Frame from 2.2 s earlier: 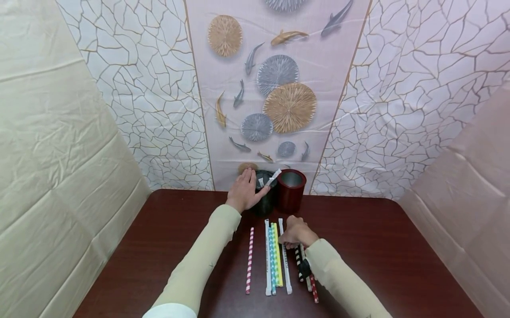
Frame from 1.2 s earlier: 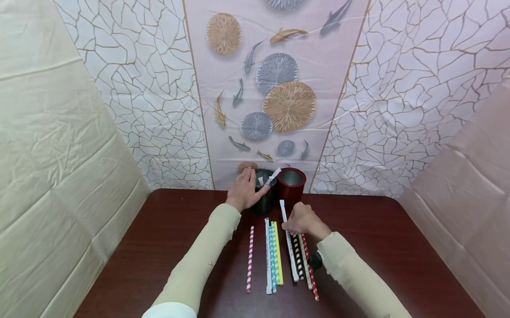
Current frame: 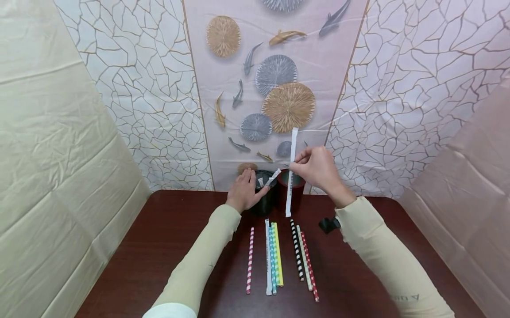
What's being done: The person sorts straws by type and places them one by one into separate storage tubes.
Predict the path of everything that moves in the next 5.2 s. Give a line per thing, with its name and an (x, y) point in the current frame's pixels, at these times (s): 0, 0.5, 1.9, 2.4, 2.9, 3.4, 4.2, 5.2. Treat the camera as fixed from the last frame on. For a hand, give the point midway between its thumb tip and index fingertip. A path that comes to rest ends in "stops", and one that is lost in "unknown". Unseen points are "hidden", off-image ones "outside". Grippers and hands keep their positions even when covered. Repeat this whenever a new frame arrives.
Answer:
white paper-wrapped straw: (291, 172) (287, 145) (266, 174) stops
green and white striped straw: (276, 254) (276, 254) (276, 254) (276, 254) (276, 254) (276, 254) (276, 254) (289, 281)
yellow straw: (279, 254) (279, 254) (279, 254) (279, 254) (279, 254) (279, 254) (279, 254) (295, 281)
right hand: (298, 164) (295, 141) (277, 150) (283, 154) (282, 170) (277, 202) (271, 232) (269, 237)

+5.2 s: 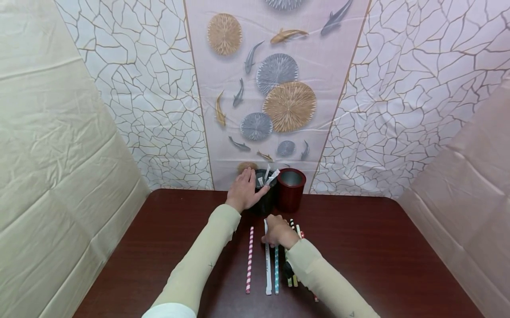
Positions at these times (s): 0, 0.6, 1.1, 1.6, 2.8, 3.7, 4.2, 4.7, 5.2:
white paper-wrapped straw: (268, 257) (268, 257) (269, 256) (268, 252) (286, 237) (281, 174) (273, 145) (268, 146) (266, 157)
green and white striped straw: (289, 281) hidden hidden hidden (293, 255) stops
yellow straw: (295, 281) hidden hidden hidden (297, 255) stops
right hand: (269, 237) (271, 237) (270, 238) (270, 235) (286, 222) (284, 163) (280, 139) (275, 139) (271, 152)

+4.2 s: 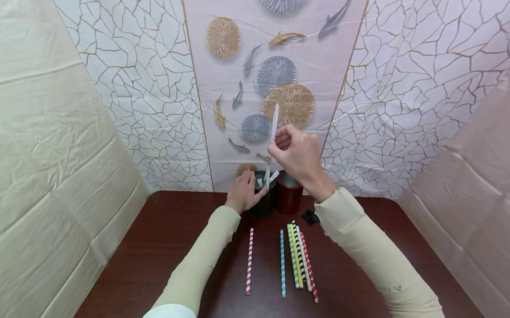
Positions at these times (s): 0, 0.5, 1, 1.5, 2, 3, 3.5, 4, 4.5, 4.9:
white paper-wrapped straw: (272, 147) (267, 147) (265, 158) (266, 174) stops
right hand: (278, 140) (274, 140) (270, 153) (279, 150) (295, 150) (300, 174) (298, 177) unknown

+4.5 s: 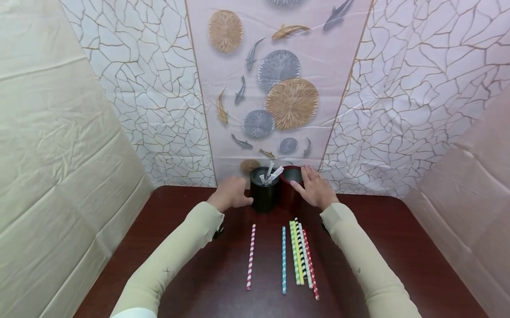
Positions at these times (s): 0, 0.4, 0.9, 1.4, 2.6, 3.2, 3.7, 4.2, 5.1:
pink and white striped straw: (251, 257) (251, 257) (251, 257) (251, 257) (252, 253) (247, 235) (245, 207) (256, 176) (280, 144)
left hand: (252, 198) (253, 214) (257, 230) (259, 232) (258, 227) (252, 210) (250, 182) (256, 151) (278, 126)

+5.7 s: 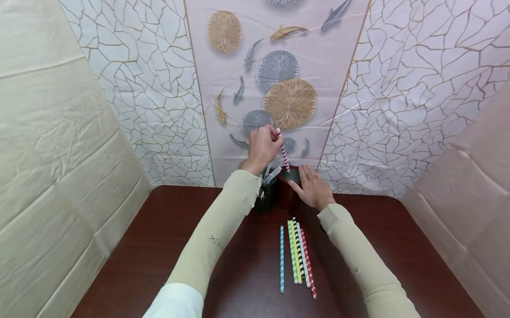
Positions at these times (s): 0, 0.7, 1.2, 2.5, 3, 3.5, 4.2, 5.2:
pink and white striped straw: (284, 152) (301, 178) stops
blue and white striped straw: (282, 259) (282, 259) (282, 259) (282, 259) (282, 259) (280, 258) (279, 248) (277, 213)
left hand: (285, 138) (277, 149) (275, 184) (288, 229) (287, 229) (287, 230) (283, 221) (274, 182)

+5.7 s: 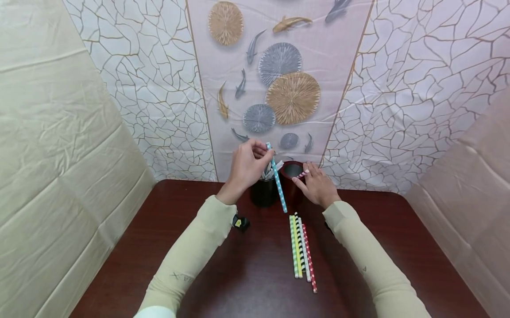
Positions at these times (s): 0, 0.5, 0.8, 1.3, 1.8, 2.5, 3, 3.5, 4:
blue and white striped straw: (277, 178) (284, 158) (289, 150) (292, 148) (287, 163) stops
left hand: (276, 151) (285, 135) (291, 129) (296, 133) (293, 143) (292, 173) (288, 198) (291, 212) (293, 217)

